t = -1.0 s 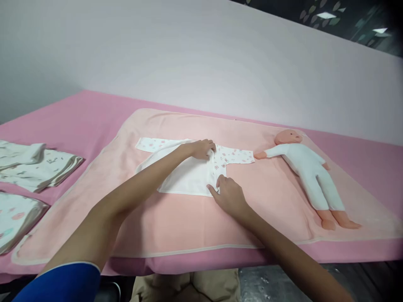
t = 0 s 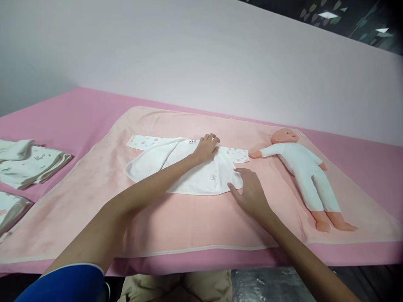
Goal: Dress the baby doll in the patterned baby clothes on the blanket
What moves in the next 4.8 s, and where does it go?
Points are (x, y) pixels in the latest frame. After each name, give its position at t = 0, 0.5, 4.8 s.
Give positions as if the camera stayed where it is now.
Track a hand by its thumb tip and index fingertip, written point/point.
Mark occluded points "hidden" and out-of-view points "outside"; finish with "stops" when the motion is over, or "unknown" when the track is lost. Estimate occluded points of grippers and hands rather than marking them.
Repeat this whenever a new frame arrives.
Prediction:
left hand: (217, 147)/(219, 143) (215, 156)/(214, 144) (270, 148)/(266, 143)
right hand: (230, 184)/(233, 172) (206, 213)/(199, 188) unknown

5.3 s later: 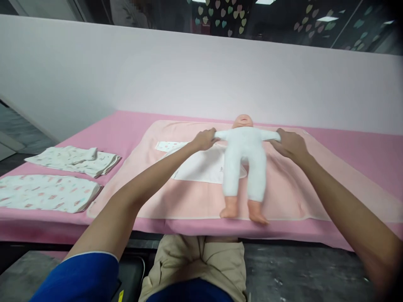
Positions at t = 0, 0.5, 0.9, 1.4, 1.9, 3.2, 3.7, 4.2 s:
patterned baby shirt: (203, 163) (203, 163) (203, 163) (186, 174) (184, 168) (184, 163) (177, 156) (179, 158)
baby doll: (245, 151) (208, 158) (208, 162) (210, 166) (209, 162) (205, 160) (210, 163) (203, 159)
left hand: (219, 139)/(214, 136) (185, 147)/(182, 145) (186, 153)/(184, 144) (189, 159)/(184, 161) (188, 152)/(181, 151) (182, 139)/(180, 141) (232, 155)/(231, 149) (222, 143)/(216, 142)
right hand: (269, 139)/(276, 138) (231, 149)/(234, 147) (218, 147)/(216, 139) (185, 149)/(192, 148) (191, 142)/(197, 145) (201, 142)/(200, 142) (223, 165)/(223, 166) (223, 152)/(226, 154)

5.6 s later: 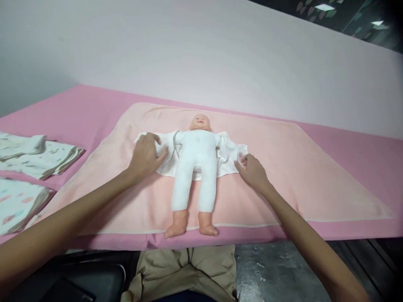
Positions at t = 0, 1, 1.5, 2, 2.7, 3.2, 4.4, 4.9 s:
patterned baby shirt: (173, 154) (194, 153) (197, 144) (197, 144) (197, 143) (194, 141) (185, 161) (185, 161)
left hand: (169, 148)/(164, 144) (162, 150)/(162, 135) (168, 131)/(168, 126) (144, 130)/(145, 129) (196, 118)/(198, 118) (172, 166)/(174, 158) unknown
right hand: (235, 160)/(241, 162) (229, 158)/(229, 147) (231, 140)/(229, 135) (249, 151)/(245, 138) (208, 123)/(208, 121) (216, 168)/(219, 167) outside (233, 297)/outside

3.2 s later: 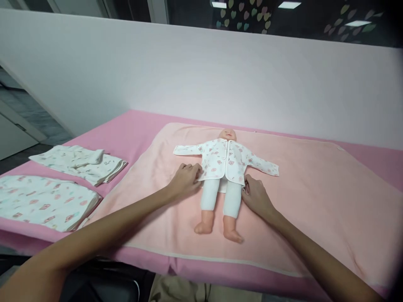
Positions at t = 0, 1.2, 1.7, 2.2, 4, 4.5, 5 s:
patterned baby shirt: (224, 161) (221, 186) stops
patterned baby pants: (44, 202) hidden (78, 140) (309, 170) (265, 179) (255, 168) (246, 163)
right hand: (243, 189)/(247, 189) outside outside unknown

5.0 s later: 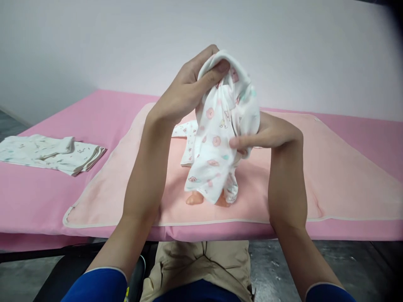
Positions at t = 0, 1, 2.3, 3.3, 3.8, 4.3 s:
patterned baby pants: (224, 130) (236, 106) (203, 206) (215, 188) (213, 187) (213, 185)
left hand: (230, 67)/(225, 86) (236, 97)/(226, 100) unknown
right hand: (228, 139)/(223, 131) (247, 98)/(230, 105) (205, 197)/(205, 191) (226, 175)/(227, 183) (216, 185)/(212, 178) (214, 172)/(208, 172)

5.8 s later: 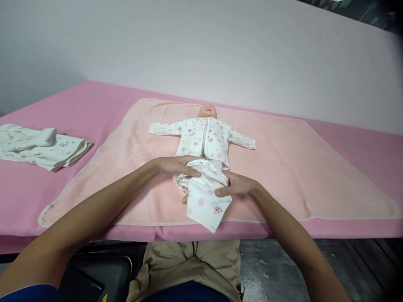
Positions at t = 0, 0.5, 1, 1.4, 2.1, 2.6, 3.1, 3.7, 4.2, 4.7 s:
patterned baby shirt: (205, 138) (205, 138) (205, 138) (205, 138) (205, 138) (205, 138) (205, 138) (204, 135) (184, 137) (184, 137)
patterned baby pants: (207, 191) (205, 185) (202, 176) (211, 193) (221, 199) (216, 186) (218, 186) (207, 189) stops
left hand: (201, 179)/(208, 176) (198, 185)/(204, 184) (195, 186)/(202, 181) (207, 190)/(204, 188) (210, 191)/(214, 183) (210, 185)/(212, 173) (213, 191)/(213, 183) (203, 152)/(198, 151) (155, 142)/(152, 140) (201, 185)/(199, 180)
right hand: (215, 193)/(210, 191) (220, 201)/(215, 196) (209, 181)/(205, 174) (212, 201)/(213, 190) (229, 202)/(229, 205) (226, 194)/(226, 184) (224, 190)/(223, 182) (210, 158)/(215, 153) (251, 159)/(253, 156) (209, 190)/(208, 185)

